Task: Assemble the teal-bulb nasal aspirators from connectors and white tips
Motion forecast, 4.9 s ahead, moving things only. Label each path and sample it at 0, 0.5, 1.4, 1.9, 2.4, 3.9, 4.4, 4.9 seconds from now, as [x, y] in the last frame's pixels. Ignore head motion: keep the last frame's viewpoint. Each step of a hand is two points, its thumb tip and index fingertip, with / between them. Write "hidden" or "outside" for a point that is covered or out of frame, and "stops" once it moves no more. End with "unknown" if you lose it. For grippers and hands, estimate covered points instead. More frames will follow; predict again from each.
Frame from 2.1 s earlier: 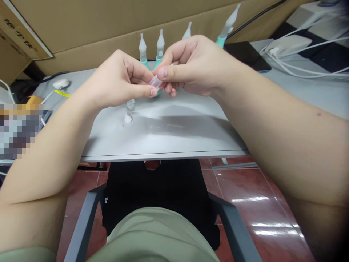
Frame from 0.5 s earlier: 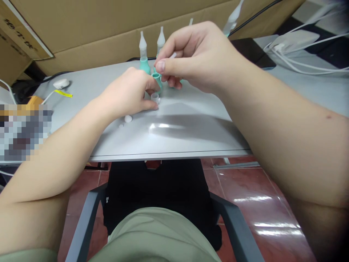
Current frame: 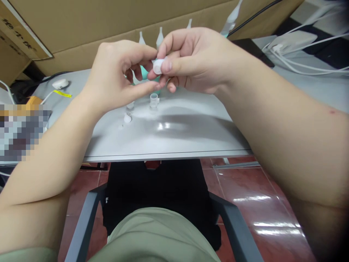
white nozzle tip: [158, 66] [157, 78] [150, 74] [151, 75] [152, 77] [152, 68] [152, 68] [154, 71]
left hand: [172, 107]/[180, 86] [166, 86]/[168, 77] [177, 119]/[184, 82] [169, 101]/[149, 91] [173, 87]/[151, 88] [184, 52]/[166, 75] [202, 56]/[180, 74] [173, 70]/[156, 82]
right hand: [147, 65]/[160, 58] [144, 79]/[154, 75] [147, 76]/[155, 74] [146, 81]/[157, 76] [146, 87]/[156, 80] [147, 75]/[159, 68] [145, 76]/[147, 68] [144, 80]/[161, 71]

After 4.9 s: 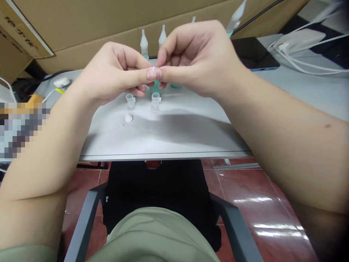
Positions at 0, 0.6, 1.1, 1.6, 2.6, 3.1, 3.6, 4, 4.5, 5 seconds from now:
clear plastic connector: [156, 100] [156, 100] [156, 100] [154, 102] [151, 106] [156, 80] [151, 71] [150, 66] [150, 69] [151, 78]
white nozzle tip: [153, 70] [151, 72] [146, 75] [146, 96] [154, 118] stops
left hand: [172, 69]/[155, 82] [171, 78]/[155, 80] [161, 83]/[153, 82] [146, 105]/[147, 104] [145, 113]/[150, 112] [159, 99]/[164, 79] [160, 99]/[153, 72] [159, 92]/[150, 68] [164, 97]/[153, 74] [156, 93]/[153, 84]
right hand: [143, 79]/[161, 71] [153, 74]/[151, 72] [159, 88]/[158, 88] [163, 117]/[159, 129] [159, 96]/[157, 97] [146, 75]/[159, 64] [138, 68]/[161, 58] [150, 69]/[153, 62] [152, 70]/[157, 70] [153, 81]/[161, 78]

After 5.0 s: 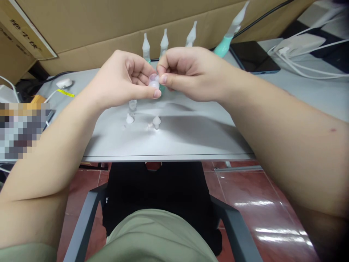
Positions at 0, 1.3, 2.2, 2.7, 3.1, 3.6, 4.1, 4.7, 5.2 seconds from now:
clear plastic connector: [154, 82] [157, 82] [155, 79] [155, 84] [154, 86] [153, 85] [149, 83] [149, 91] [153, 99]
left hand: [159, 96]/[156, 87] [170, 96]/[159, 87] [166, 97]/[159, 79] [178, 79]/[156, 76] [178, 84]/[154, 81] [162, 87]/[152, 81] [161, 84]/[144, 83] [148, 98]/[154, 85] [155, 102]/[155, 101]
right hand: [156, 84]/[163, 82] [158, 77]/[165, 82] [157, 81]/[163, 81] [156, 78]/[163, 79] [152, 80]/[164, 82] [152, 78]/[162, 77] [165, 89]/[164, 94] [165, 109]/[161, 114] [171, 69]/[175, 71]

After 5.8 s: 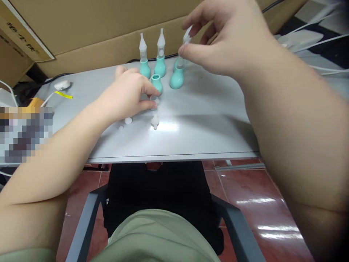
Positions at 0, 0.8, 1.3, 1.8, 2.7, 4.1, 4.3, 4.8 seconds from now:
teal aspirator bulb: [177, 79] [173, 75] [158, 81] [157, 81] [157, 83] [172, 73] [178, 83] [183, 83]
clear plastic connector: [181, 61] [180, 45] [172, 52] [168, 61] [172, 65] hidden hidden hidden
white nozzle tip: [187, 37] [187, 21] [185, 25] [185, 37] [189, 42] [206, 37] [195, 58] [197, 43]
left hand: [152, 109]/[155, 102] [171, 76]/[173, 65] [178, 79]/[165, 80] [177, 83]/[168, 90] [177, 88]/[158, 92] [165, 62]/[162, 60] [164, 71]/[156, 69] [164, 78]/[160, 63]
right hand: [186, 58]/[178, 36] [178, 53]/[181, 21] [172, 63]/[173, 33] [157, 66]/[168, 63] [159, 51]/[169, 65] [183, 64]/[185, 65] [189, 76]/[191, 76] [175, 70]/[176, 64]

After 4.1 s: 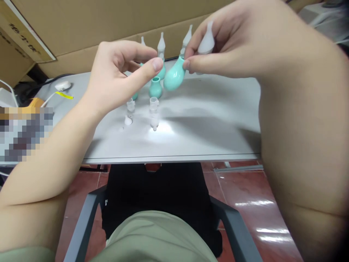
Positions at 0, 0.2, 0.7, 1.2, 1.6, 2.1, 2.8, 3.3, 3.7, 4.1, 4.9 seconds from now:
teal aspirator bulb: [174, 76] [179, 85] [186, 87] stops
clear plastic connector: hidden hidden hidden [174, 90] [177, 70] [176, 82] [178, 83] [178, 64] [178, 72] [177, 69] [168, 64]
white nozzle tip: [207, 41] [195, 62] [198, 48] [168, 85] [164, 72] [163, 85] [165, 87] [171, 98] [181, 110] [186, 117] [186, 117]
left hand: [168, 64]/[164, 63] [166, 73]/[159, 71] [166, 80]/[162, 65] [169, 90]/[174, 49] [167, 78]/[163, 68] [184, 90]/[166, 87] [185, 92]/[166, 90] [172, 104]/[172, 103] unknown
right hand: [184, 67]/[186, 68] [189, 78]/[191, 78] [176, 72]/[178, 67] [155, 107]/[172, 73] [153, 84]/[170, 73] [162, 95]/[167, 86] [168, 101]/[171, 87] [172, 75]/[170, 60] [167, 86]/[171, 67] [167, 75]/[173, 58] [159, 71]/[181, 50]

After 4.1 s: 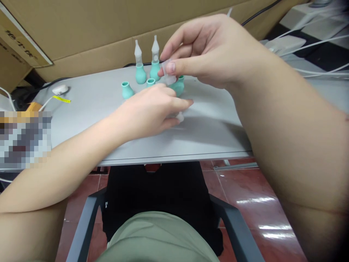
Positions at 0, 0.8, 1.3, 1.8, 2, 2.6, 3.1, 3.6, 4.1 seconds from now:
clear plastic connector: [168, 72] [159, 68] [157, 69] [157, 75] [156, 72] [155, 75] [157, 77] [157, 81] [160, 89]
left hand: [168, 120]/[180, 114] [179, 88]/[164, 65] [171, 83]/[161, 72] [175, 84]/[166, 82] [175, 86]/[163, 83] [174, 83]/[164, 84] [177, 86]/[166, 85] [176, 90]/[163, 91] [182, 97]/[168, 96]
right hand: [159, 79]/[164, 61] [151, 74]/[171, 55] [151, 77]/[169, 70] [157, 78]/[166, 78] [158, 74]/[166, 75] [160, 73]/[166, 78] [159, 74]/[169, 78] [163, 80]/[166, 83] [169, 98]/[175, 93]

